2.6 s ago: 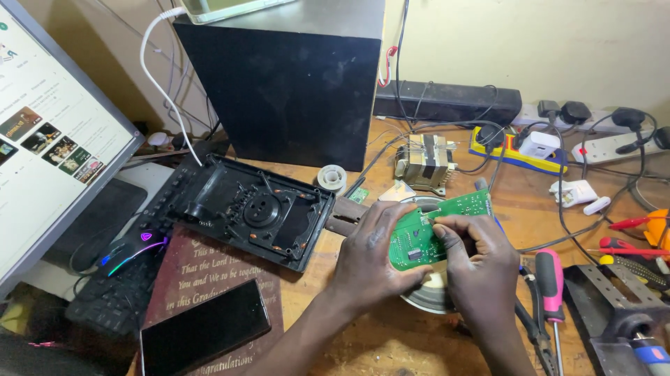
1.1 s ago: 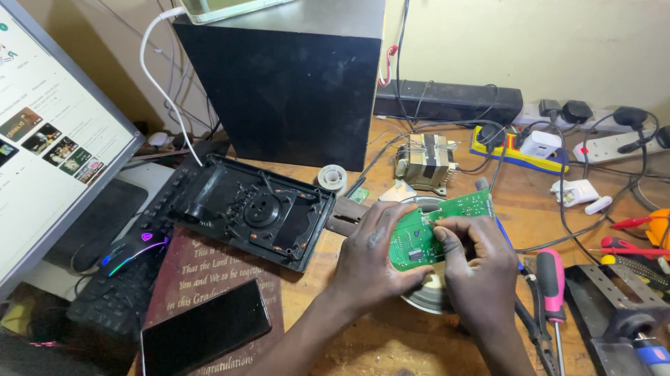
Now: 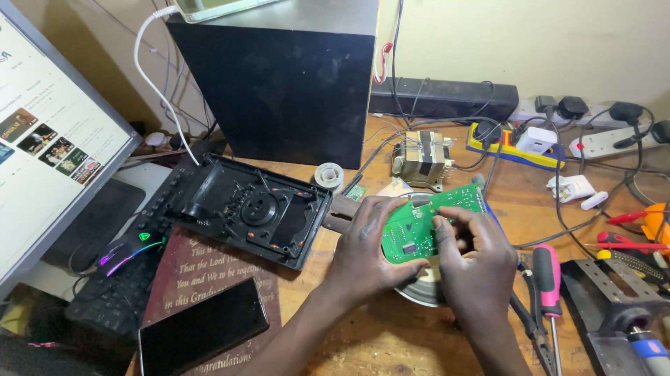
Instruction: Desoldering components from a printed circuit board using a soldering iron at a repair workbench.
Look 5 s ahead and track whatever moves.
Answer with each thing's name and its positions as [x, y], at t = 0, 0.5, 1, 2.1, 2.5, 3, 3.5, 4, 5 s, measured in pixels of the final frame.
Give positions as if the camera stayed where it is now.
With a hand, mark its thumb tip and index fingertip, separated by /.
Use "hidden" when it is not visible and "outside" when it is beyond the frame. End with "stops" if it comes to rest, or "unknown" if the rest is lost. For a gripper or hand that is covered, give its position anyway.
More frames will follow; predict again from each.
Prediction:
small thin metal pick: hidden hidden hidden [507, 206] [435, 218] hidden hidden hidden hidden
left hand: [425, 262]/[407, 200] [421, 262]/[406, 201] [421, 263]/[405, 201] [429, 268]/[410, 203] [426, 273]/[406, 200] stops
right hand: [441, 222]/[440, 214] [426, 226]/[425, 222] [428, 226]/[426, 223] [510, 214]/[511, 206] [443, 228]/[444, 216] [483, 220]/[480, 213] [510, 216]/[512, 199] [491, 217]/[491, 212] [487, 223]/[485, 212]

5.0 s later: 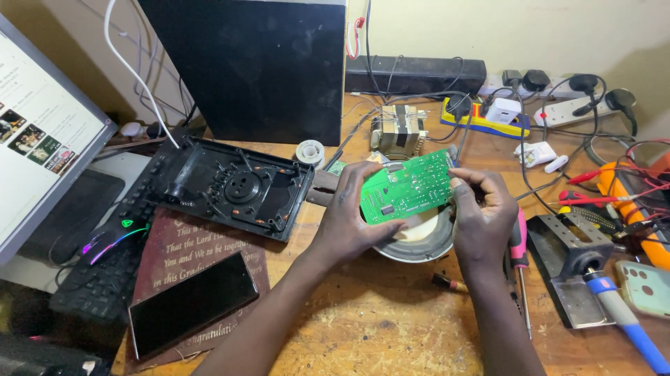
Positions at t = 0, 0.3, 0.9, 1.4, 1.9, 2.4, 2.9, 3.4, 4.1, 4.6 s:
small thin metal pick: hidden hidden hidden [410, 180] [410, 179] [409, 183] [411, 185] [410, 185] [413, 184] [425, 181]
right hand: [457, 179]/[455, 169] [452, 179]/[451, 166] [429, 185]/[428, 171] [416, 187]/[415, 178] [418, 185]/[417, 176] [418, 190]/[418, 184] [414, 194]/[417, 185] [414, 196]/[416, 189] [417, 194]/[420, 188] [431, 188]/[433, 181]

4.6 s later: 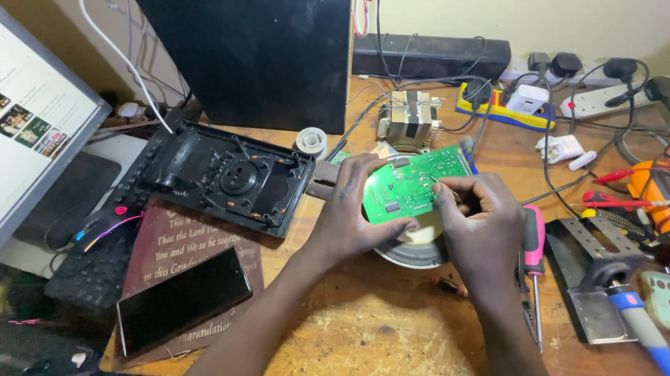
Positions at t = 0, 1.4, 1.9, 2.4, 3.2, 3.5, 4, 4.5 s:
small thin metal pick: [435, 181] [412, 180] [415, 179] [412, 182] [411, 185] [416, 182] hidden hidden
right hand: [441, 189]/[445, 181] [423, 188]/[420, 184] [426, 188]/[423, 184] [421, 189]/[418, 189] [419, 192]/[417, 191] [424, 188]/[421, 189] [474, 165]/[477, 153] [398, 184]/[466, 136]

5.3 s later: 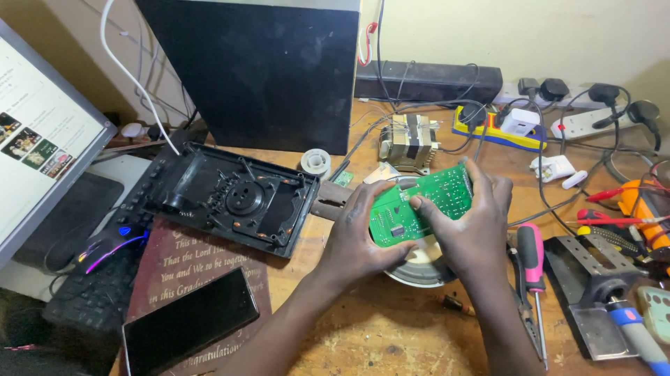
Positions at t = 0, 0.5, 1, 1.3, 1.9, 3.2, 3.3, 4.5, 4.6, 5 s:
green printed circuit board: [421, 205] [422, 206] [421, 206] [417, 207] [418, 205] [429, 206] [430, 206] [432, 215] [433, 215] [434, 220]
left hand: [416, 248]/[395, 181] [415, 250]/[396, 184] [414, 249]/[395, 182] [411, 249]/[395, 182] [405, 249]/[395, 182] [411, 244]/[408, 180] [411, 246]/[404, 179] [416, 255]/[386, 183] [418, 257]/[387, 182] [415, 258]/[391, 185]
right hand: [412, 200]/[467, 160] [414, 196]/[468, 163] [427, 208]/[468, 164] [397, 210]/[471, 164] [398, 213]/[472, 167] [412, 212]/[490, 164] [418, 211]/[490, 162] [482, 194]/[478, 190] [490, 192]/[480, 191] [495, 198]/[493, 181]

